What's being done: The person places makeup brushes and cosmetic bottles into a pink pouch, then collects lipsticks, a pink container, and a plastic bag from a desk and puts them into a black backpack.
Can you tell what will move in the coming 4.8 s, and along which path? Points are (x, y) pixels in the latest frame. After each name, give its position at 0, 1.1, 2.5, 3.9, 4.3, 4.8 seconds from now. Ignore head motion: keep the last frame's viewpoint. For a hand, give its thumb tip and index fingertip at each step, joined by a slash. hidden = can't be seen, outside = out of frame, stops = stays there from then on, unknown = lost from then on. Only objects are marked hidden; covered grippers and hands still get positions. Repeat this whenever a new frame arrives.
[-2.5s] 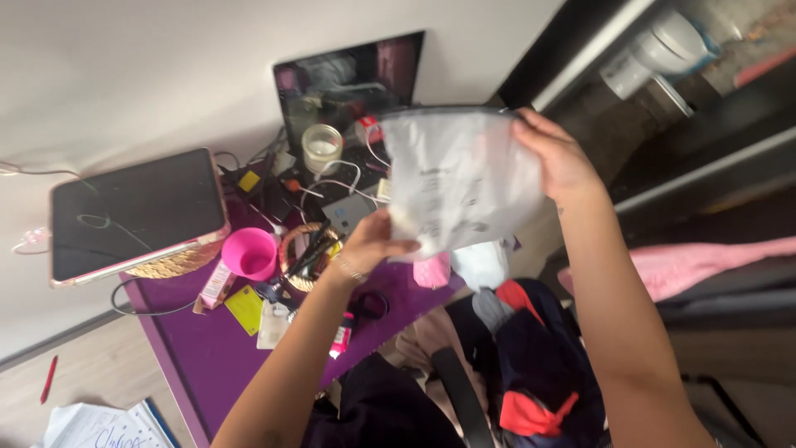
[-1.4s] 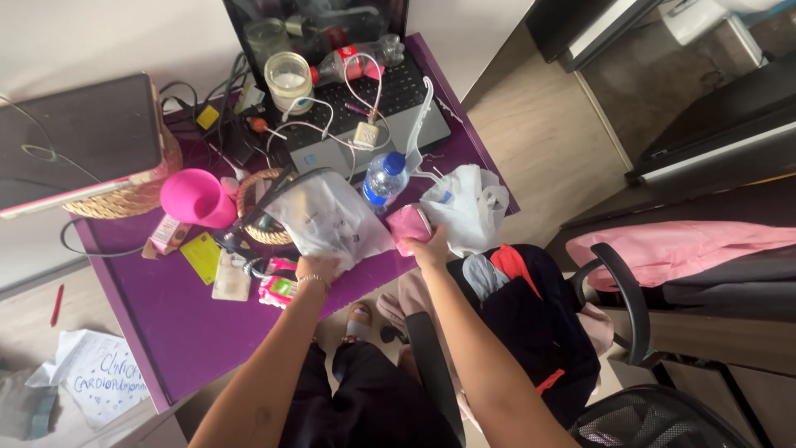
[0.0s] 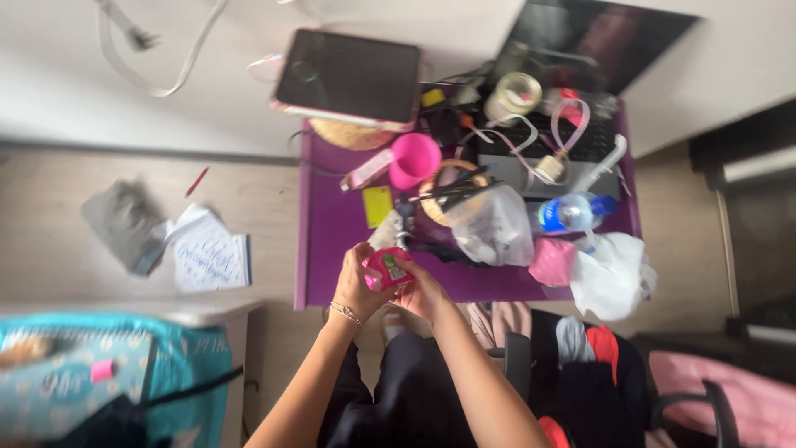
pink and white packet: (389, 269) outside outside outside outside outside
black backpack with gold zippers: (99, 429) (99, 429) outside outside outside outside
left hand: (399, 290)/(365, 242) outside outside outside outside outside
right hand: (400, 258)/(386, 258) outside outside outside outside outside

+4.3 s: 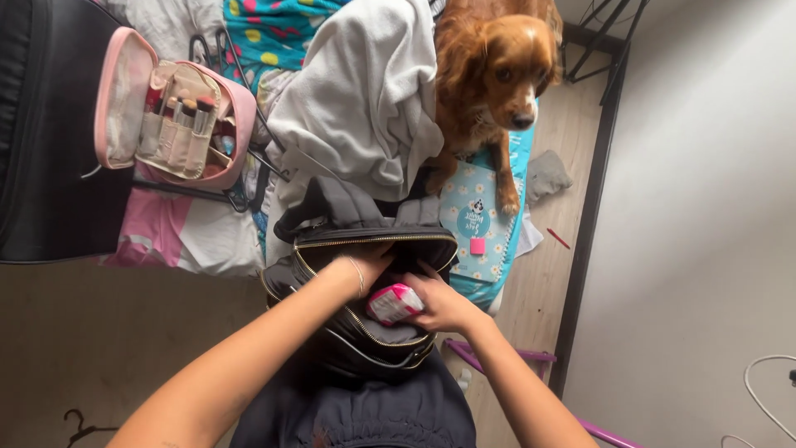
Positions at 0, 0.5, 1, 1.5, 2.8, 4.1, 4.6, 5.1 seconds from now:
pink and white packet: (396, 304) (426, 250) (403, 251) hidden hidden hidden hidden hidden
black backpack with gold zippers: (367, 284) (356, 283) (370, 259) (353, 289) (365, 218) (468, 310) (468, 310) hidden
left hand: (378, 276)/(393, 258) (373, 256)/(375, 253) (404, 290)/(389, 266) (374, 345)/(373, 347) (397, 166)/(408, 135) outside outside outside
right hand: (404, 318)/(398, 287) (423, 263)/(427, 234) (397, 267)/(399, 246) (367, 258)/(368, 244) (538, 320)/(515, 314) outside outside outside

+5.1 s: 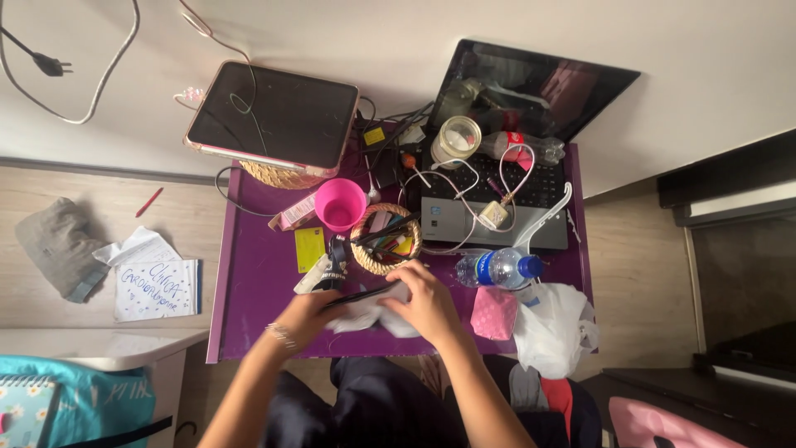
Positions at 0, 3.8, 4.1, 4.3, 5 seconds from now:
translucent plastic zip bag: (371, 310) (273, 272) (283, 276) (281, 287) (281, 287)
slim pink and white carton: (296, 213) (296, 213) (296, 213) (296, 213) (314, 196)
right hand: (383, 301)/(392, 278) (298, 334)/(305, 313) (329, 330)/(352, 305) (312, 320)/(346, 304) (317, 269)/(347, 240)

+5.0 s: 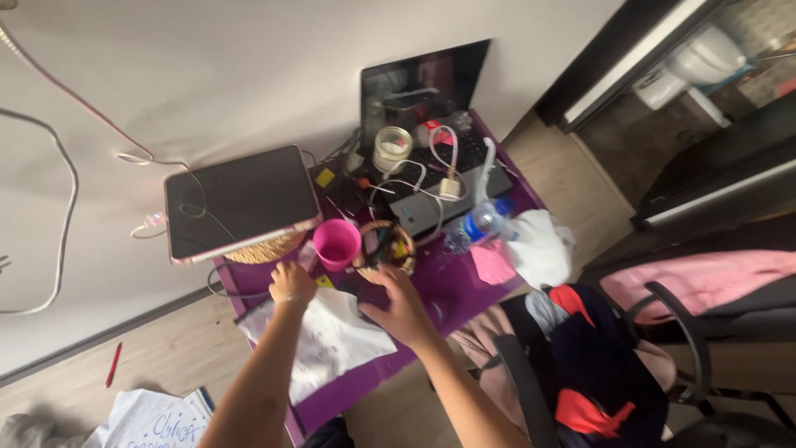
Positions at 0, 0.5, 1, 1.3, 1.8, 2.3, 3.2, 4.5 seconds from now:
pink plastic cup: (336, 244) (338, 284) (351, 295) (351, 295) (351, 295) (351, 295) hidden hidden
slim pink and white carton: (306, 258) (295, 264) (312, 272) (323, 270) outside outside outside outside
small white spray bottle: hidden (346, 222) (348, 231) (370, 217) (324, 429) outside outside outside
left hand: (307, 277)/(291, 263) (299, 284)/(281, 275) (309, 294)/(280, 283) (315, 296)/(293, 281) outside outside outside outside
right hand: (363, 306)/(374, 269) (344, 307)/(348, 292) (346, 235)/(345, 225) (380, 221)/(376, 215) (313, 396)/(284, 416) outside outside outside

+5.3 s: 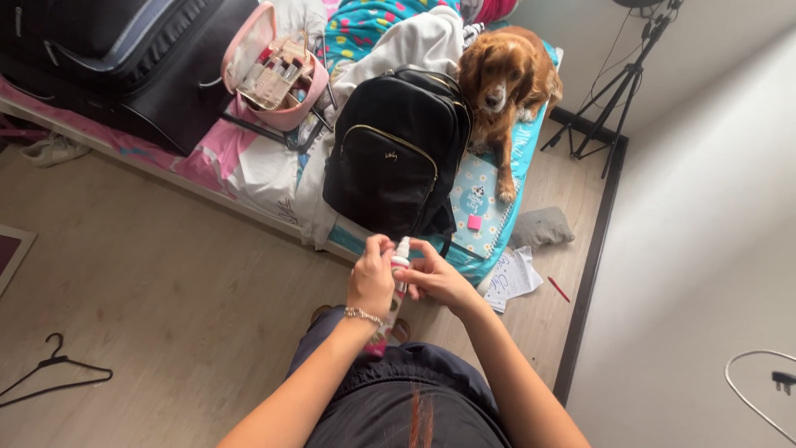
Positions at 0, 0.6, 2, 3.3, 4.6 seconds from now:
slim pink and white carton: (384, 317) (383, 308) (311, 109) (383, 117) hidden
left hand: (390, 251)/(385, 244) (380, 282)/(387, 277) (303, 124)/(322, 81) (350, 175)/(351, 178) (354, 125)/(355, 88)
right hand: (400, 268)/(402, 246) (393, 286)/(394, 273) (332, 101)/(328, 99) (394, 110)/(397, 106) (416, 97)/(408, 101)

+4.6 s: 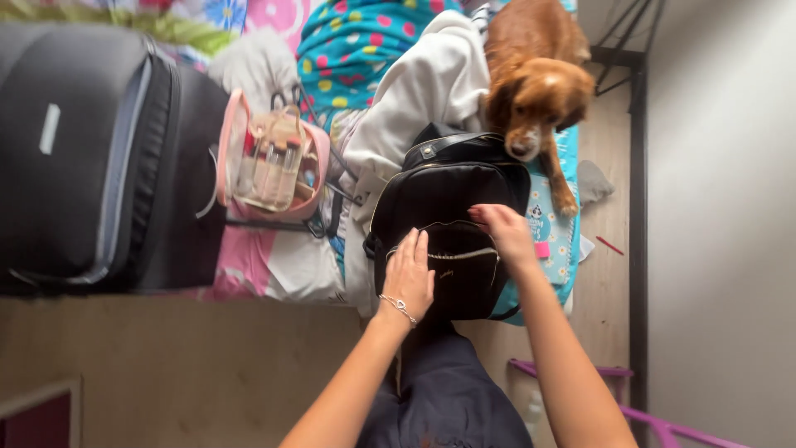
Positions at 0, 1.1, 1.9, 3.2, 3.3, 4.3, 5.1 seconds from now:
black backpack with gold zippers: (450, 230) (509, 261) (509, 261) hidden hidden hidden hidden
left hand: (431, 272)/(421, 232) outside outside outside outside outside outside
right hand: (488, 207)/(476, 207) outside outside outside outside outside outside

